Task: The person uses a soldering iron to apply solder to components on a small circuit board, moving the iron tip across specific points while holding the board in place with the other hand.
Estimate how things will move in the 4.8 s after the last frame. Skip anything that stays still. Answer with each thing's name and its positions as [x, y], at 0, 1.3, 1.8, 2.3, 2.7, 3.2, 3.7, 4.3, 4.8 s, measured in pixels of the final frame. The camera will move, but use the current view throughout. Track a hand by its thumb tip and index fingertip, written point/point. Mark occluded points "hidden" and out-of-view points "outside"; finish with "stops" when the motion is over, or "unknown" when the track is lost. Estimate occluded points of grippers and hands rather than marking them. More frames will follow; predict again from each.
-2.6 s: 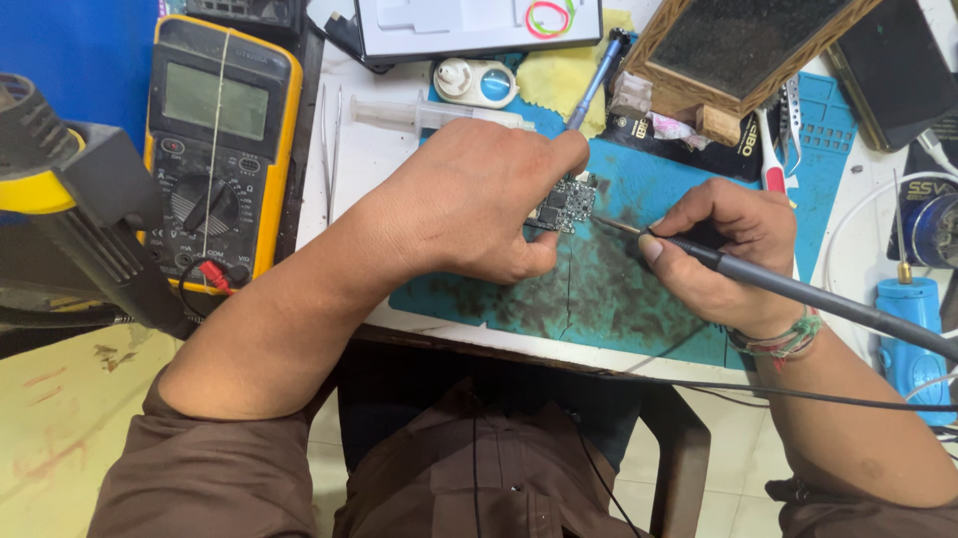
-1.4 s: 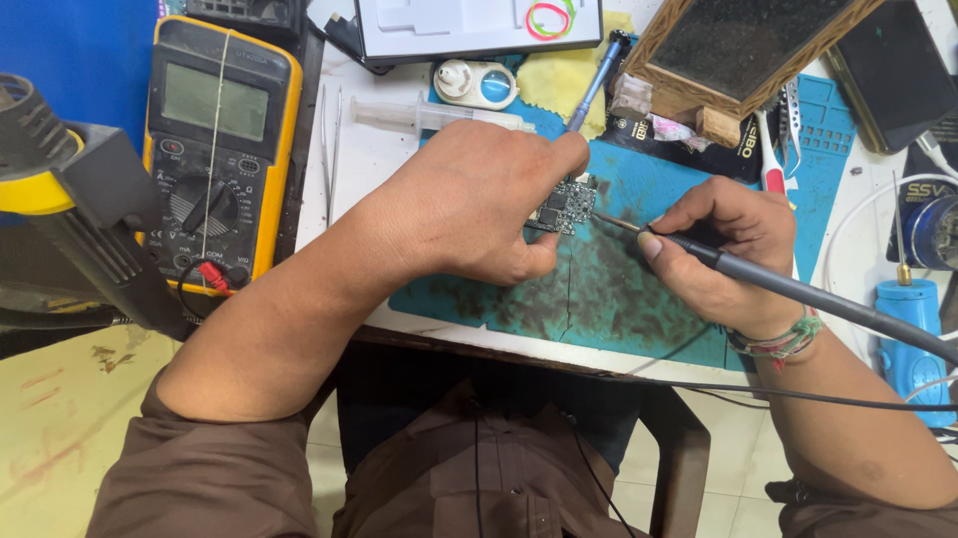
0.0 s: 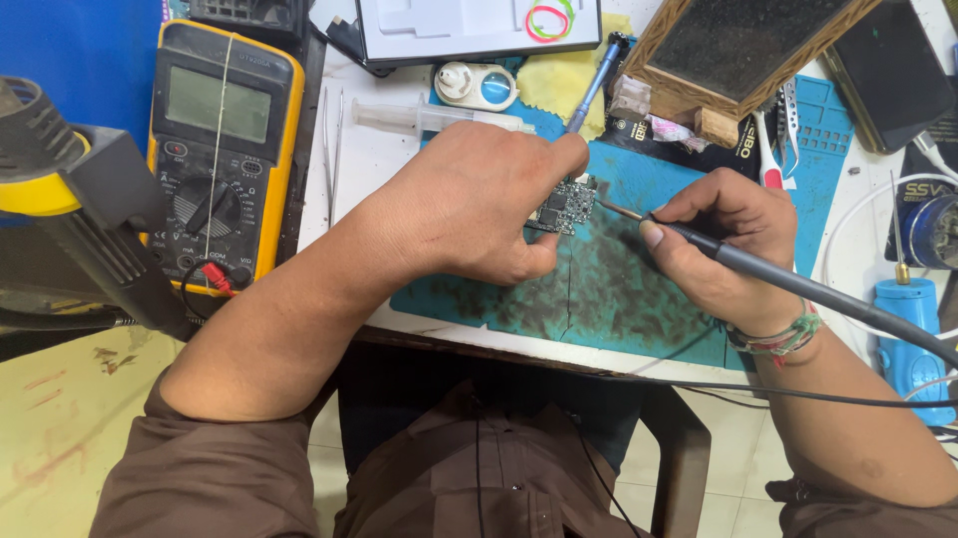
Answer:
soldering iron with grey handle: [744, 262] [756, 264] [740, 266] [727, 275] stops
blue precision screwdriver: [593, 88] [592, 103] [602, 109] stops
left hand: [546, 244]/[557, 169] [537, 250]/[540, 153] [527, 242]/[574, 168] [540, 254]/[550, 167] [540, 253]/[551, 165] stops
right hand: [654, 230]/[671, 222] [665, 231]/[682, 223] [648, 245]/[664, 236] [635, 251]/[650, 238] [633, 250]/[649, 240] [635, 252]/[650, 239] [635, 254]/[651, 242] stops

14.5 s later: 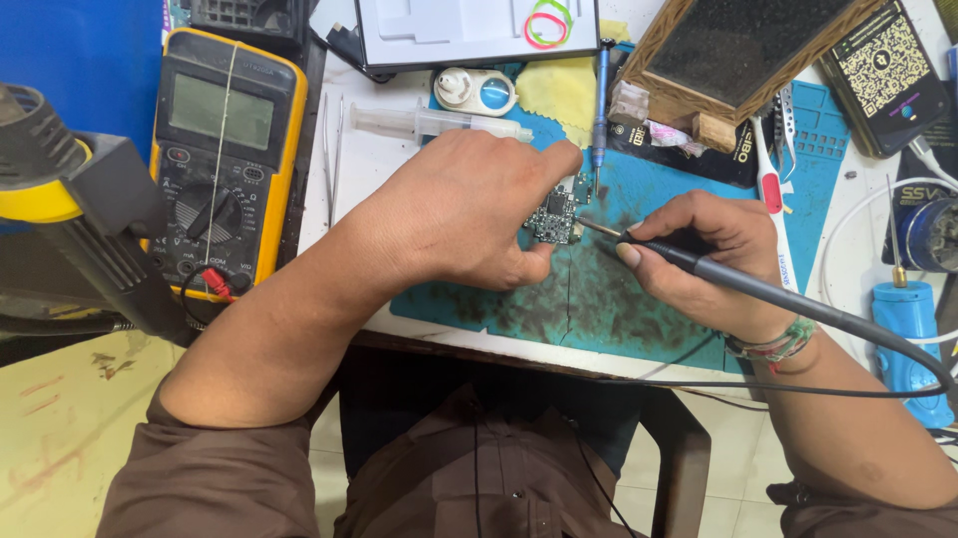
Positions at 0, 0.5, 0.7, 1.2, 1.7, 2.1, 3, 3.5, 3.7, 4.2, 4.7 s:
soldering iron with grey handle: [720, 273] [734, 280] [737, 280] [741, 275] [735, 275] [734, 269] [727, 272] stops
left hand: [537, 254]/[551, 169] [557, 247]/[542, 170] [563, 247]/[540, 168] [534, 246]/[559, 171] [549, 257]/[555, 177] stops
right hand: [631, 251]/[646, 242] [644, 255]/[660, 245] [649, 254]/[664, 244] [650, 252]/[666, 244] [645, 252]/[659, 242] [646, 249]/[661, 235] [639, 250]/[657, 239] stops

